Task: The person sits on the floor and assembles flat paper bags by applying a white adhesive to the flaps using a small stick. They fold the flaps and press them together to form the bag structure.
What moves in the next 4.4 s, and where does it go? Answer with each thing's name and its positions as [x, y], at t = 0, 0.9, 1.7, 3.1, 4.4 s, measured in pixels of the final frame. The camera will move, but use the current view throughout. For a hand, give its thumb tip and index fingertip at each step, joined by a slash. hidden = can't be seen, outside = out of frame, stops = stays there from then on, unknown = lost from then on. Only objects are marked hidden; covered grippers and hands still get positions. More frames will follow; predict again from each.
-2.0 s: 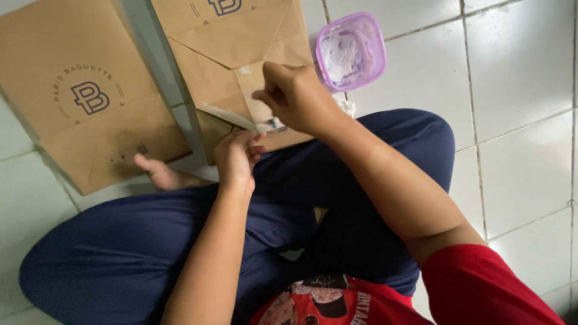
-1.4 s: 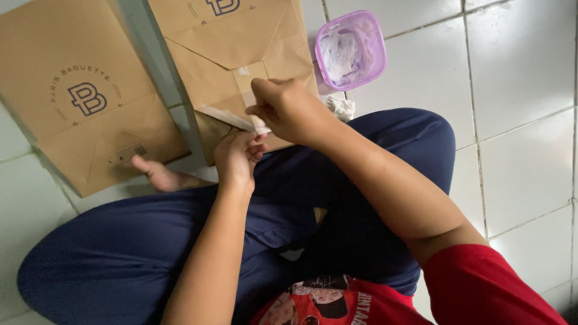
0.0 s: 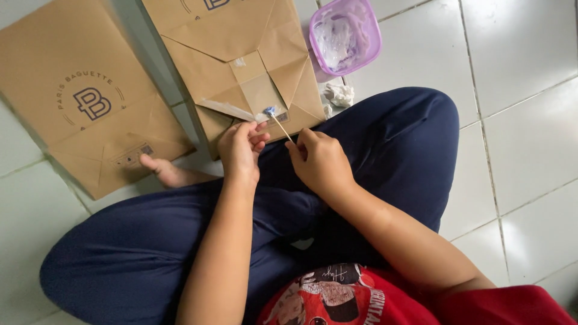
small blue-tipped glue applicator stick: [283, 128] [278, 129] [287, 117] [295, 126] [287, 133]
right hand: [291, 145]/[303, 152] [292, 147]/[292, 152] [303, 121]/[306, 123] [305, 144]/[305, 144] [296, 148]/[295, 150]

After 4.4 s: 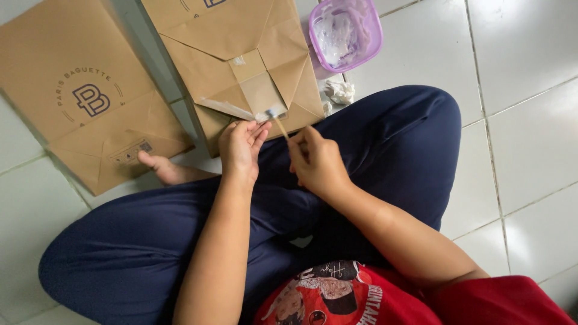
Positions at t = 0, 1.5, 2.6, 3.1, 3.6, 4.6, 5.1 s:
brown Paris Baguette paper bag: [231, 44] [230, 46] [225, 33] [224, 39] stops
small blue-tipped glue applicator stick: [283, 130] [272, 128] [352, 48] [310, 100] [305, 101] [300, 106] [302, 110]
left hand: [254, 120]/[250, 125] [251, 124]/[249, 128] [249, 135]/[254, 136] [252, 130]/[251, 134] [250, 131]/[249, 137] stops
right hand: [292, 145]/[291, 147] [290, 143]/[286, 146] [382, 50]/[363, 52] [337, 88]/[336, 86] [324, 95]/[327, 95] [317, 100]/[319, 99] [322, 106]/[321, 107]

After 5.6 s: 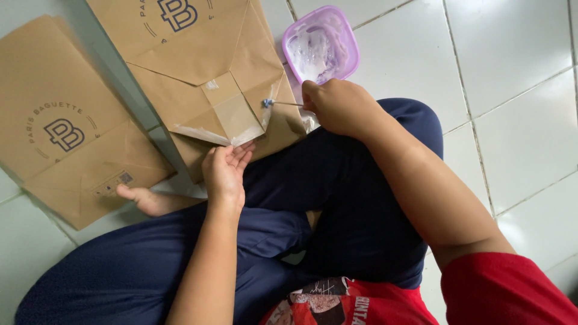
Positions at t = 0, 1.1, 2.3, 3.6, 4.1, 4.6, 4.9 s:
small blue-tipped glue applicator stick: [286, 104] [278, 123] [298, 81] [288, 102] [282, 125] [292, 84] [330, 45]
left hand: [231, 144]/[231, 150] [225, 141]/[237, 139] [230, 142]/[231, 148] [230, 143]/[228, 151] [229, 142]/[229, 151] [229, 143]/[230, 151] [229, 146]/[236, 140]
right hand: [309, 107]/[311, 98] [300, 126]/[302, 127] [312, 89]/[316, 90] [305, 109]/[307, 108] [300, 124]/[302, 123] [307, 92]/[311, 92] [349, 52]/[351, 57]

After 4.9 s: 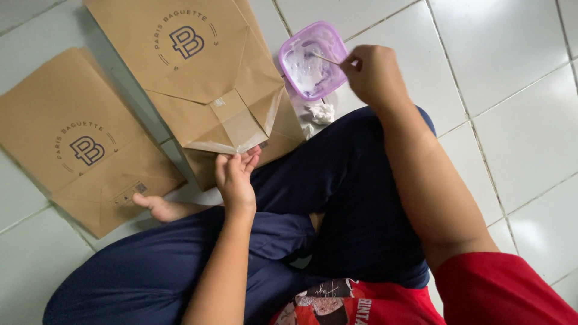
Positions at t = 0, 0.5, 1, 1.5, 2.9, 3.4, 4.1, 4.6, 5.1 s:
brown Paris Baguette paper bag: [201, 70] [199, 71] [200, 75] [203, 72] [196, 77] [208, 74] [206, 74] [209, 67] [196, 59]
small blue-tipped glue applicator stick: [326, 60] [345, 85] stops
crumpled white cloth: [321, 113] hidden hidden hidden [209, 106] [179, 129] [194, 94] [229, 110] [225, 110]
left hand: [235, 157]/[241, 152] [234, 150]/[233, 142] [231, 157]/[216, 140] [213, 152]/[187, 151] [186, 134]/[168, 137] [187, 144]/[180, 140] [185, 148]/[183, 142] [190, 143]/[184, 140] [218, 132]/[215, 110]
right hand: [344, 64]/[346, 69] [310, 132]/[313, 132] [323, 142]/[327, 142] [320, 126]/[316, 124] [215, 116]/[220, 116] [191, 142]/[184, 139] [211, 97]/[199, 96] [239, 110]/[238, 110] [230, 117]/[231, 114]

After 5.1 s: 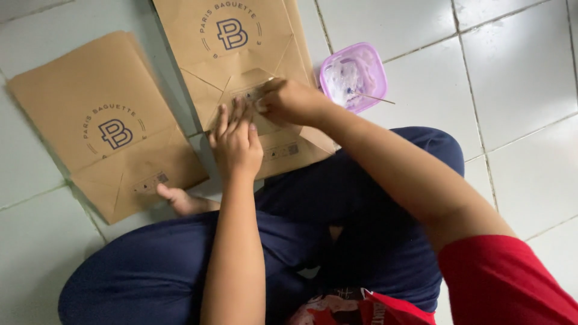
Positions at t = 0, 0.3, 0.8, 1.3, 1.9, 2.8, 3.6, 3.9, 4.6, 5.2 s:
brown Paris Baguette paper bag: [238, 54] [238, 58] [242, 56] [242, 48] [241, 44] [235, 49] [235, 44] [235, 48] [236, 52] [219, 59]
crumpled white cloth: [261, 106] [255, 76] [290, 93] [272, 86] [259, 93] [236, 107] [317, 131] [340, 137] [367, 137] [367, 137]
left hand: [251, 126]/[251, 105] [251, 127]/[249, 107] [254, 126]/[251, 108] [258, 127]/[253, 111] [255, 123]/[251, 107] [216, 130]/[213, 114] [217, 127]/[205, 114] [217, 130]/[202, 116] [190, 138]/[172, 132] [174, 126]/[177, 118]
right hand: [263, 113]/[263, 111] [262, 82]/[261, 89] [291, 99]/[294, 94] [281, 91]/[277, 89] [295, 98]/[295, 96] [232, 130]/[228, 128] [308, 114]/[312, 107] [345, 133]/[347, 129] [300, 100]/[299, 82] [294, 82]/[293, 73]

